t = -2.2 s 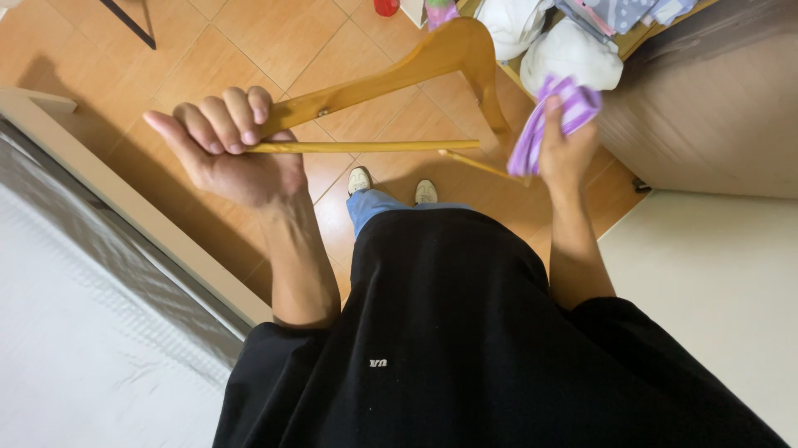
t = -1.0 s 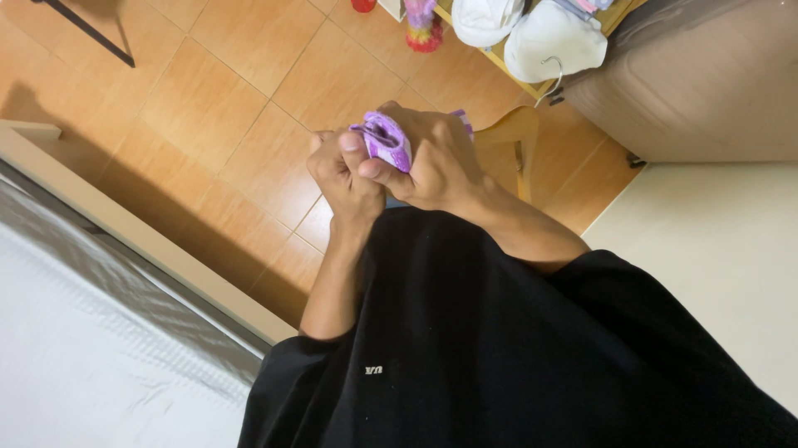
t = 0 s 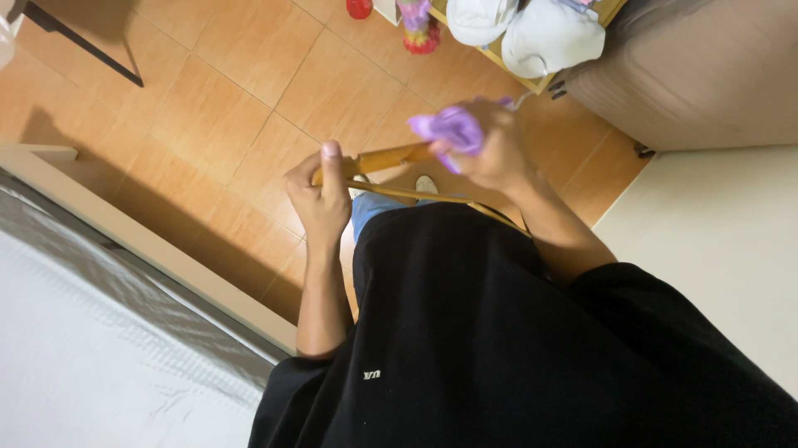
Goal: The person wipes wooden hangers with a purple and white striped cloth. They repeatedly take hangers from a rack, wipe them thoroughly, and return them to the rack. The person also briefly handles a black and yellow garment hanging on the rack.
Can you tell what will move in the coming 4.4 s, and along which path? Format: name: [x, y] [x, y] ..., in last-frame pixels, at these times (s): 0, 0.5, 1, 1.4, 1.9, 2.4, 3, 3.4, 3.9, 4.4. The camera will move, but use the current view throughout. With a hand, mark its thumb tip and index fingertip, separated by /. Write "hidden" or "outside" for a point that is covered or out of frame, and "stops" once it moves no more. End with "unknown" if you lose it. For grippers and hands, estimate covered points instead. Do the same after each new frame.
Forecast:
purple and white striped cloth: [451, 131] [531, 142] [511, 129] [509, 130] [476, 93] outside outside outside [512, 17] [553, 71]
wooden hanger with broken bar: [418, 162] [434, 113] [445, 111] [452, 99] [413, 22] outside outside outside outside outside
left hand: [337, 146]/[352, 164] [268, 128]/[306, 157] [303, 128]/[335, 154] [308, 99]/[330, 139] outside outside outside outside outside outside
right hand: [431, 156]/[441, 133] [518, 117]/[516, 108] [481, 121]/[504, 95] [484, 112]/[488, 113] [457, 68]/[452, 81] outside outside outside [487, 7]/[519, 18] [518, 62]/[537, 58]

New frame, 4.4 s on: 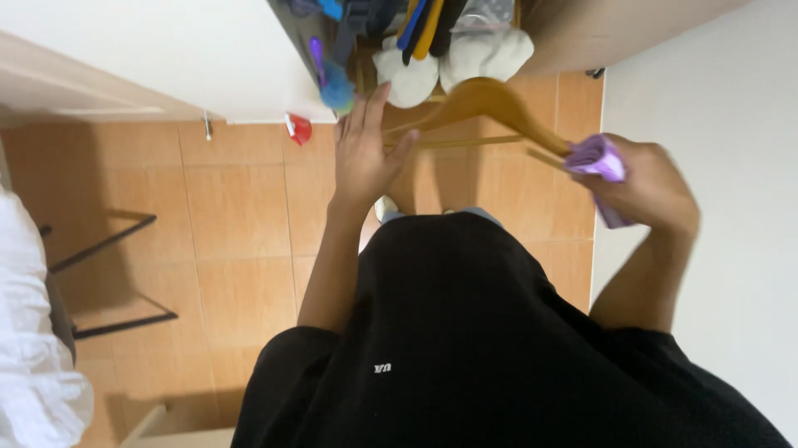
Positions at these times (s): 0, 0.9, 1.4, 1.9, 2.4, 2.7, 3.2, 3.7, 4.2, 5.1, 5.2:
purple and white striped cloth: [598, 168] outside outside outside outside outside outside [494, 47] [562, 180] [740, 193] [708, 190]
wooden hanger with broken bar: [480, 109] outside outside outside outside outside outside outside hidden hidden hidden
wooden hanger: hidden outside outside outside outside outside outside outside [519, 151] [744, 83] [750, 94]
left hand: [413, 132]/[386, 83] [389, 86]/[381, 62] outside outside outside outside outside [491, 137]/[478, 104] [483, 273]/[476, 258] [630, 219]/[609, 200] [619, 227]/[609, 214]
right hand: [567, 177]/[570, 158] outside outside outside outside outside outside [507, 77]/[478, 55] [565, 157]/[546, 156] [693, 248]/[686, 192] [637, 230]/[674, 176]

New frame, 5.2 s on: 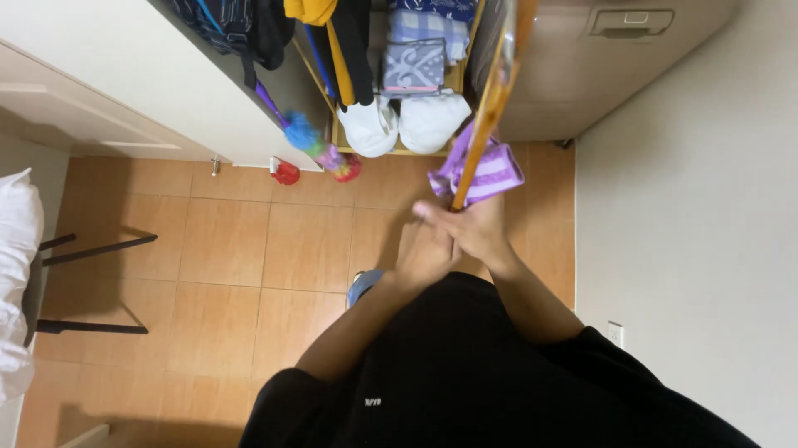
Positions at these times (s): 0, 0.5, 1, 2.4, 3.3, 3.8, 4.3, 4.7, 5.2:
purple and white striped cloth: [480, 169] [483, 194] [464, 233] [411, 239] [511, 187] [600, 167] [500, 197] [569, 203] [575, 192]
wooden hanger: [499, 87] [515, 117] [382, 186] [378, 238] [368, 268] [398, 238] [427, 219] [413, 234] [412, 234]
left hand: [457, 226]/[449, 213] [373, 192]/[368, 173] [167, 229]/[225, 213] [376, 251]/[389, 228] [166, 295]/[205, 256] [194, 320]/[252, 288] [217, 279]/[260, 248] [180, 314]/[237, 286] [171, 351]/[234, 305]
right hand: [423, 205]/[449, 156] [474, 214]/[459, 185] [464, 262]/[474, 247] [390, 252]/[395, 230] [492, 192]/[500, 175] [674, 169]/[613, 155] [497, 200]/[478, 194] [645, 182]/[608, 148] [675, 174]/[603, 158]

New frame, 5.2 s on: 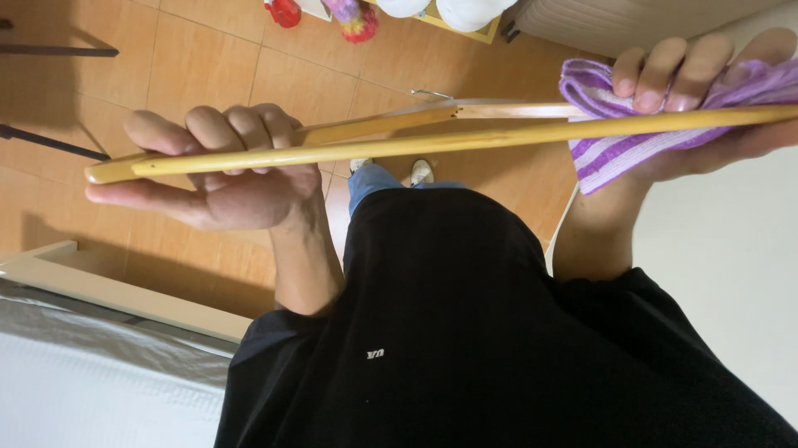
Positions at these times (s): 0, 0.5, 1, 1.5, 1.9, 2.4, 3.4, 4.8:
purple and white striped cloth: [661, 122] [660, 109] [587, 106] [561, 49] [610, 44] [511, 108] [550, 90] [495, 66]
wooden hanger: [449, 124] [458, 125] [469, 122] [453, 81] [507, 100] [531, 57] [587, 60] [461, 123]
left hand: [98, 204]/[188, 164] [112, 249]/[202, 194] [155, 197]/[244, 165] [235, 93]/[295, 81] [396, 158]/[400, 164] [437, 128]/[447, 137] [451, 151]/[450, 158] [450, 147]/[418, 153]
right hand: outside/[733, 82] outside/[734, 58] [621, 132]/[584, 97] [560, 33]/[539, 34] [629, 32]/[621, 11] [545, 108]/[514, 65] [572, 76]/[543, 50] [460, 68]/[492, 38]

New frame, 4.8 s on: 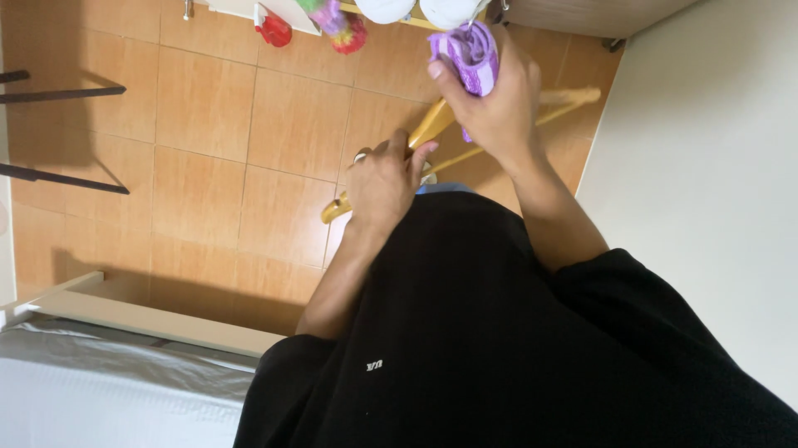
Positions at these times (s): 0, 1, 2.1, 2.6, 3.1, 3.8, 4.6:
purple and white striped cloth: [468, 62] outside outside outside outside outside outside
wooden hanger: [443, 122] [369, 10] outside outside outside outside outside
left hand: [435, 146]/[405, 156] [328, 104]/[337, 118] outside outside unknown
right hand: [433, 68]/[461, 35] outside outside outside outside outside outside

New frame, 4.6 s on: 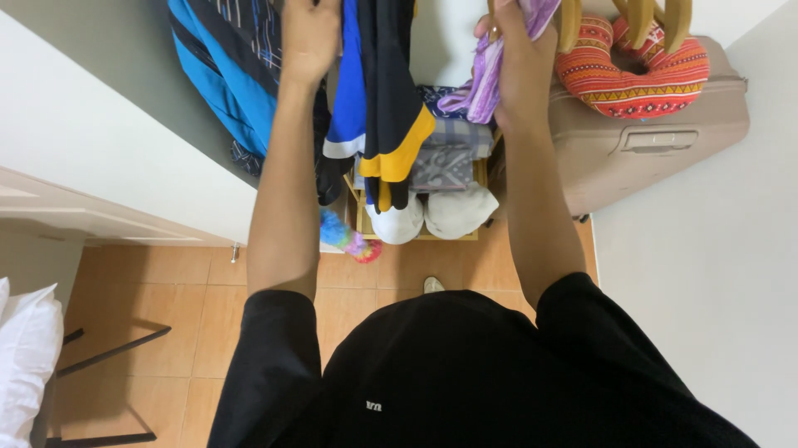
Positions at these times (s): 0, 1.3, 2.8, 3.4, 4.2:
purple and white striped cloth: [493, 68] [404, 278] [635, 380] [700, 371] [594, 442]
light wooden hanger: hidden [324, 219] [606, 297] [676, 326] [643, 395]
left hand: outside/[339, 15] [379, 323]/[384, 305] [594, 415]/[587, 393] [563, 423]/[563, 411] outside/[506, 436]
right hand: outside/[498, 13] [379, 273]/[382, 268] [623, 378]/[628, 353] [729, 352]/[702, 322] [604, 429]/[573, 428]

